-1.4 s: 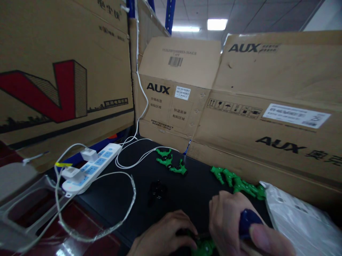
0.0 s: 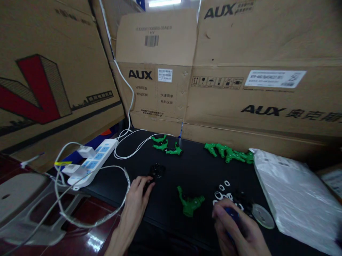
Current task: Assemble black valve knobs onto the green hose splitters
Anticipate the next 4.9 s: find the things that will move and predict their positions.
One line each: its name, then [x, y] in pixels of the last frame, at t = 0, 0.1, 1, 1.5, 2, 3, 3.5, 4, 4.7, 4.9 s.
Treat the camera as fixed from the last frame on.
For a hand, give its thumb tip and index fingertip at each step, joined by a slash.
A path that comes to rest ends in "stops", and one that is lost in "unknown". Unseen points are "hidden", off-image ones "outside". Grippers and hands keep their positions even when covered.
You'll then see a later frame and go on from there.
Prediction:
blue-handled screwdriver: [226, 215] [226, 217] [206, 209] [215, 212] [222, 211] [206, 206] [206, 210] [203, 208] stops
green hose splitter: [189, 203] [189, 203] [188, 201] [195, 209] [192, 204] [189, 208] [187, 206] [184, 206] stops
black valve knob: hidden hidden [175, 200] [197, 206] [195, 204] [193, 200] [188, 199] [186, 199] stops
left hand: [154, 183]/[153, 180] [155, 183]/[154, 180] [186, 197]/[180, 206] [196, 207]/[201, 201] [190, 217]/[193, 193] [191, 217]/[195, 197] [178, 203]/[180, 186] [160, 177]/[162, 176] stops

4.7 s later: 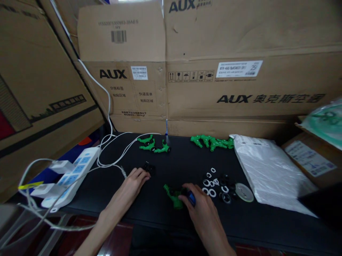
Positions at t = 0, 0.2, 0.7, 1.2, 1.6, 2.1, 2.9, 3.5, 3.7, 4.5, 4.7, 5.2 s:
blue-handled screwdriver: [191, 198] [191, 198] [201, 200] [221, 206] [229, 199] [251, 175] [238, 164] [206, 168] [204, 159] [194, 166] [198, 164] [192, 165]
green hose splitter: [175, 198] [175, 198] [177, 198] [182, 197] [182, 198] [181, 196] [184, 195] [183, 196] [184, 193] [185, 194] [185, 196] [187, 191]
left hand: [148, 179]/[151, 178] [148, 178]/[149, 178] [151, 179]/[151, 179] [183, 187]/[187, 184] [182, 189]/[188, 185] [182, 195]/[187, 187] [185, 193]/[188, 191] [184, 193]/[187, 191] [183, 192]/[187, 192] [185, 193]/[185, 187] stops
right hand: [184, 195]/[181, 188] [184, 195]/[181, 188] [188, 194]/[188, 184] [204, 197]/[201, 188] [206, 189]/[203, 182] [229, 155]/[221, 162] [223, 140]/[219, 155] [208, 152]/[194, 156] [191, 153]/[189, 154] [198, 142]/[201, 142] [197, 141]/[198, 139] [193, 142]/[183, 140]

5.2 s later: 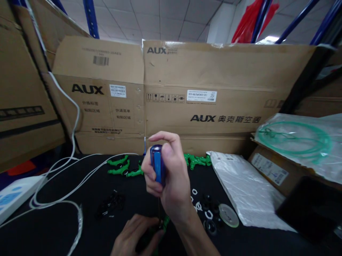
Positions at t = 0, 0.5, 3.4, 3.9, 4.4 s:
blue-handled screwdriver: [158, 174] [168, 173] hidden hidden [179, 177]
right hand: [158, 145]/[151, 147] [169, 143]/[158, 144] unknown

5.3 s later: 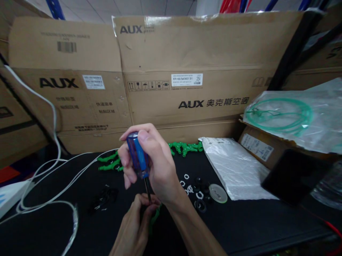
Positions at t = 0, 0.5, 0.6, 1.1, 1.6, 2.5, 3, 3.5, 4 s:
blue-handled screwdriver: [142, 165] [139, 168] [141, 165] [133, 169] [137, 163] [138, 168] [131, 169] [142, 163] [139, 164]
green hose splitter: [153, 219] [153, 219] [154, 217] [151, 218] [152, 220] [145, 216] [149, 218] [151, 213] [150, 214]
left hand: [153, 201]/[154, 207] [150, 204]/[156, 209] [152, 204]/[156, 201] [148, 205]/[155, 209] [153, 204]/[156, 202] [154, 207]/[157, 204] [148, 207]/[159, 209] [156, 212]/[159, 206] [156, 212]/[157, 208]
right hand: [139, 131]/[127, 139] [131, 137]/[127, 138] [127, 140]/[140, 136] [132, 139]/[123, 146] [119, 145]/[137, 135] [132, 140]/[141, 136] [135, 140]/[123, 146] [150, 131]/[133, 139] [144, 131]/[127, 137]

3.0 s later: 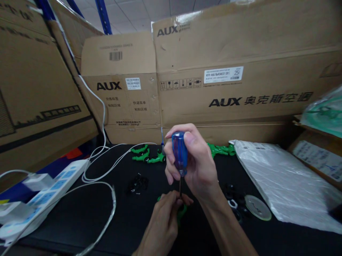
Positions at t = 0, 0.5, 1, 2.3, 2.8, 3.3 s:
blue-handled screwdriver: [181, 161] [188, 156] [185, 157] [178, 159] [170, 153] [190, 150]
black valve knob: hidden [177, 207] [176, 209] [178, 212] [177, 212] [178, 215]
left hand: [178, 200]/[188, 205] [185, 207]/[189, 202] [185, 207]/[186, 204] [186, 212]/[187, 207] [186, 215]/[185, 208] [185, 218]/[187, 208]
right hand: [183, 133]/[171, 139] [198, 126]/[179, 132] [191, 125]/[173, 131] [176, 139]/[176, 164] [167, 128]/[163, 141] [179, 130]/[176, 144]

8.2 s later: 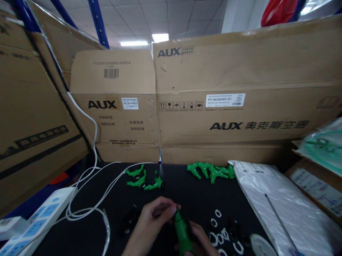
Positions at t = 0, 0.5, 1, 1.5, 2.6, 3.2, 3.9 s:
green hose splitter: [182, 233] [182, 238] [182, 238] [184, 238] [184, 251] [186, 255] outside
left hand: [177, 206]/[178, 209] [181, 214]/[180, 214] [185, 214]/[183, 218] [185, 217]/[186, 215] [187, 232]/[182, 224] [186, 249]/[181, 238] outside/[184, 238]

